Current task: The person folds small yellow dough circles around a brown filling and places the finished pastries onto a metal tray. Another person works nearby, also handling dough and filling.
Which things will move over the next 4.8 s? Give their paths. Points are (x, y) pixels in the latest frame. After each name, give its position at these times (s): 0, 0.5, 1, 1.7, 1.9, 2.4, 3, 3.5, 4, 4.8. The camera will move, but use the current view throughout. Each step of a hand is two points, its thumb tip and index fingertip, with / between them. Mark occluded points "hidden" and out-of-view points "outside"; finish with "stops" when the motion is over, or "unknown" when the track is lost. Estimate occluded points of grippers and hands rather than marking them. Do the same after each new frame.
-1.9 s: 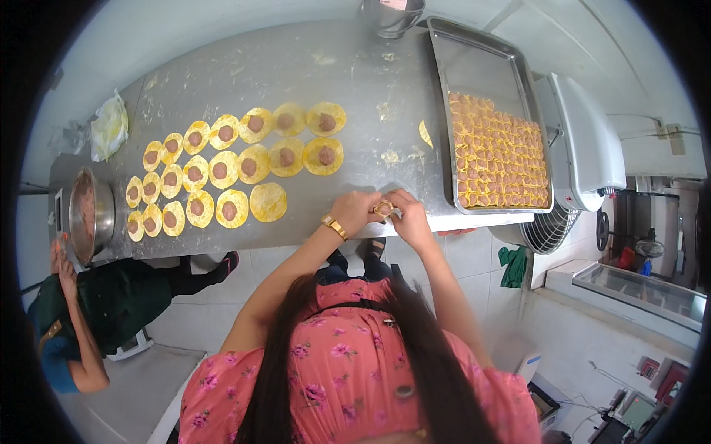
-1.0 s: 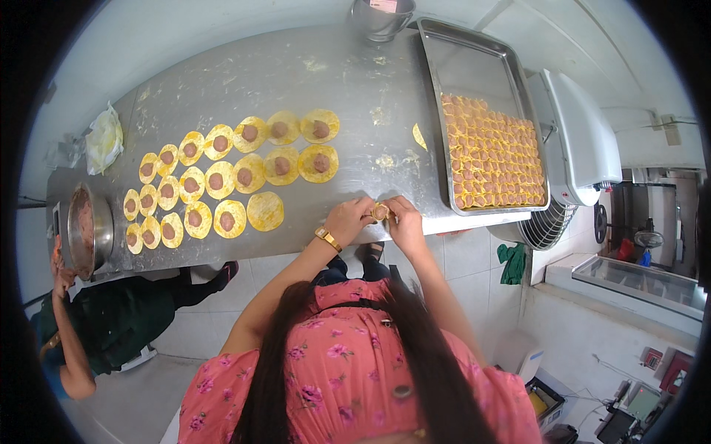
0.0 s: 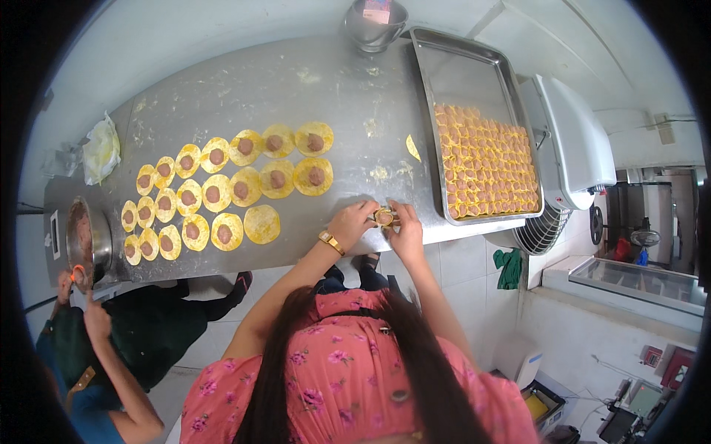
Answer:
yellow dough wrapper with filling: (384, 218) (380, 212) (426, 176) (468, 112) stops
left hand: (375, 222)/(375, 209) (373, 215)/(373, 204) (364, 216)/(366, 206) (394, 225)/(393, 217) (404, 223)/(403, 215) (400, 232)/(399, 224) (395, 235)/(396, 227) (387, 237)/(389, 227) stops
right hand: (390, 223)/(389, 206) (384, 221)/(381, 200) (429, 185)/(429, 167) (474, 117)/(462, 108) (480, 121)/(464, 112) (475, 117)/(463, 108) (469, 114)/(463, 113) (478, 114)/(466, 106) stops

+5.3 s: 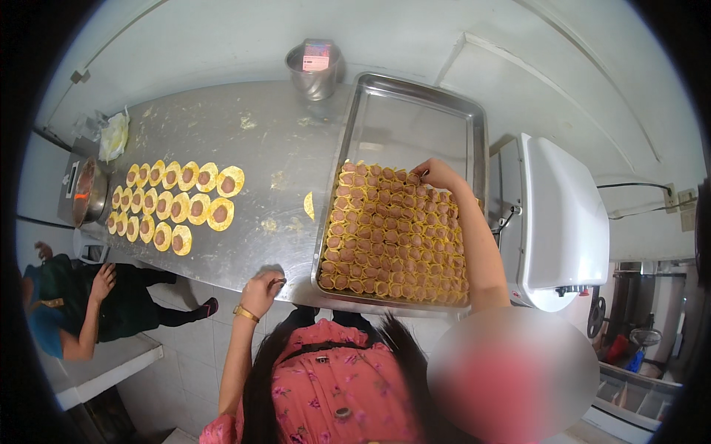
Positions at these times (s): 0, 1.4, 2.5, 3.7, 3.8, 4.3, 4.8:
yellow dough wrapper with filling: (418, 176) (420, 171) hidden (393, 178) stops
yellow dough wrapper with filling: (132, 175) (132, 175) (138, 177) (262, 261) (270, 264) (267, 271) (261, 262)
yellow dough wrapper with filling: (143, 174) (143, 174) (148, 177) (281, 223) stops
left hand: (277, 285)/(279, 277) (243, 258)/(244, 253) (137, 185)/(137, 186) (259, 249)/(270, 248) (262, 254)/(273, 250) (262, 269)/(265, 263) (254, 265)/(255, 258)
right hand: (423, 180)/(410, 173) (429, 176)/(419, 160) (163, 168)/(163, 165) (284, 259)/(283, 256) (289, 263)/(289, 258) (284, 274)/(283, 266) (282, 274)/(283, 263)

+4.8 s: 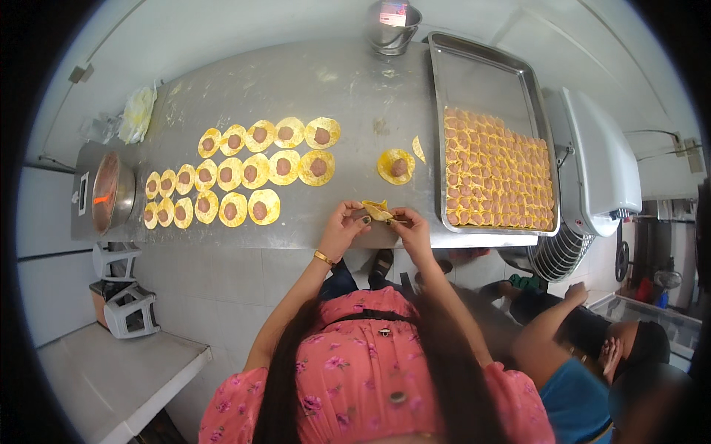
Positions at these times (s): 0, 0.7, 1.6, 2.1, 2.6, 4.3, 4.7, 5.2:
yellow dough wrapper with filling: (377, 211) (373, 216) (368, 215) (368, 218) (370, 216) (366, 217) (365, 208) (524, 124)
left hand: (365, 217)/(364, 210) (373, 229)/(372, 213) (368, 225)/(363, 213) (371, 227)/(367, 217) (374, 225)/(367, 214) (369, 227)/(367, 216) (361, 217)/(362, 208) (360, 191)/(357, 182)
right hand: (390, 224)/(389, 213) (387, 229)/(386, 215) (384, 225)/(379, 215) (382, 229)/(378, 209) (382, 231)/(381, 210) (380, 232)/(382, 211) (381, 225)/(376, 206) (513, 136)/(510, 121)

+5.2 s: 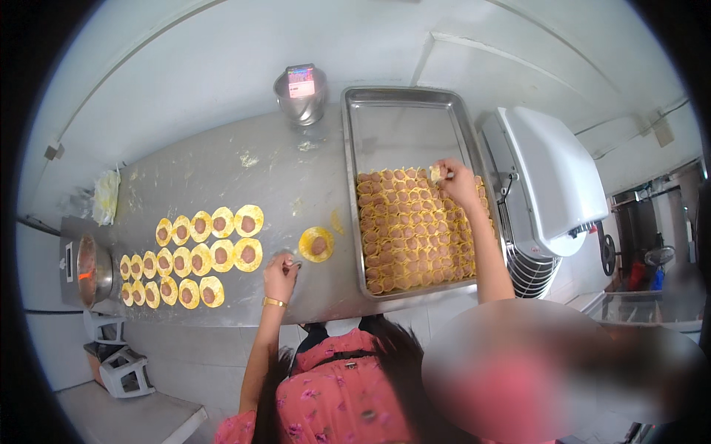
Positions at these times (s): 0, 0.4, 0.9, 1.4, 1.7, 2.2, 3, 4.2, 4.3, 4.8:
yellow dough wrapper with filling: (318, 244) (318, 244) (318, 244) (318, 244) (318, 244) (318, 244) (318, 244) (312, 248) (302, 254) (295, 262)
left hand: (294, 267)/(290, 259) (296, 273)/(291, 266) (300, 270)/(296, 266) (300, 272)/(296, 269) (301, 272)/(297, 269) (301, 270)/(297, 269) (295, 267)/(292, 263) (301, 255)/(297, 255) (296, 260)/(290, 258) (290, 271)/(284, 254)
right hand: (439, 182)/(434, 167) (434, 170)/(421, 165) (435, 176)/(423, 171) (433, 172)/(421, 168) (433, 171)/(420, 169) (436, 172)/(420, 168) (438, 169)/(424, 165) (385, 203)/(370, 192) (350, 240)/(340, 231) (320, 260)/(324, 253)

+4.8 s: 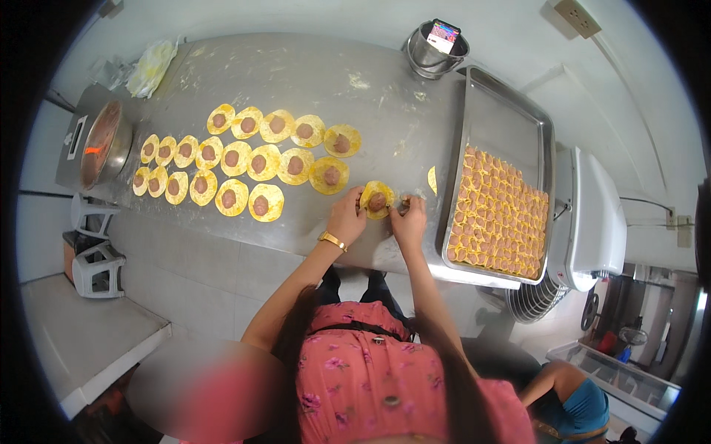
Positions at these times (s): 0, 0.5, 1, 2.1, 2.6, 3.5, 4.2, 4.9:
yellow dough wrapper with filling: (377, 201) (378, 201) (382, 204) (386, 221) (382, 223) (385, 230) (388, 225) (388, 223)
left hand: (361, 208)/(362, 189) (358, 205)/(369, 189) (370, 211)/(371, 200) (373, 228)/(378, 212) (372, 227)/(371, 219) (380, 238)/(376, 227) (380, 228)/(381, 217) (380, 226)/(378, 214)
right hand: (393, 208)/(400, 202) (388, 214)/(391, 201) (389, 214)/(394, 201) (395, 228)/(398, 215) (393, 234)/(397, 219) (395, 236)/(394, 221) (395, 230)/(397, 218) (393, 231)/(394, 214)

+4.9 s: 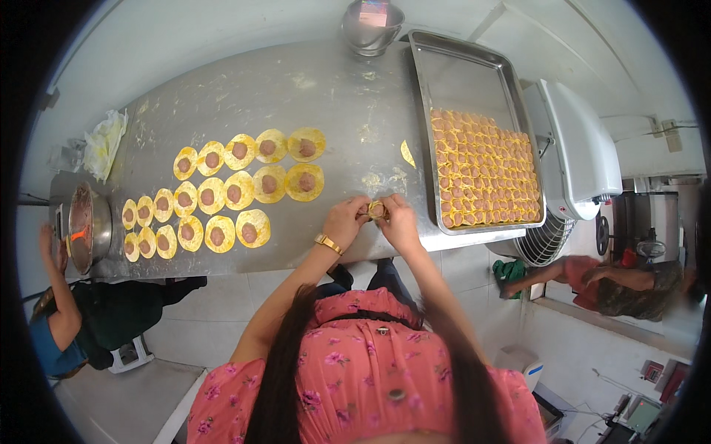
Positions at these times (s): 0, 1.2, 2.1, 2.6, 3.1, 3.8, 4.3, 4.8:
yellow dough wrapper with filling: (377, 210) (372, 207) (485, 121) (483, 122) (486, 124) stops
left hand: (370, 216)/(364, 205) (361, 212)/(359, 202) (367, 240)/(366, 234) (385, 237)/(383, 231) (380, 241)/(378, 233) (481, 125)/(483, 124) (477, 130)/(480, 131) (492, 134)/(491, 128)
right hand: (384, 216)/(379, 200) (375, 209)/(369, 194) (492, 125)/(482, 117) (493, 127)/(480, 120) (498, 131)/(486, 128) (499, 125)/(490, 121) (502, 126)/(493, 121) (493, 125)/(488, 121)

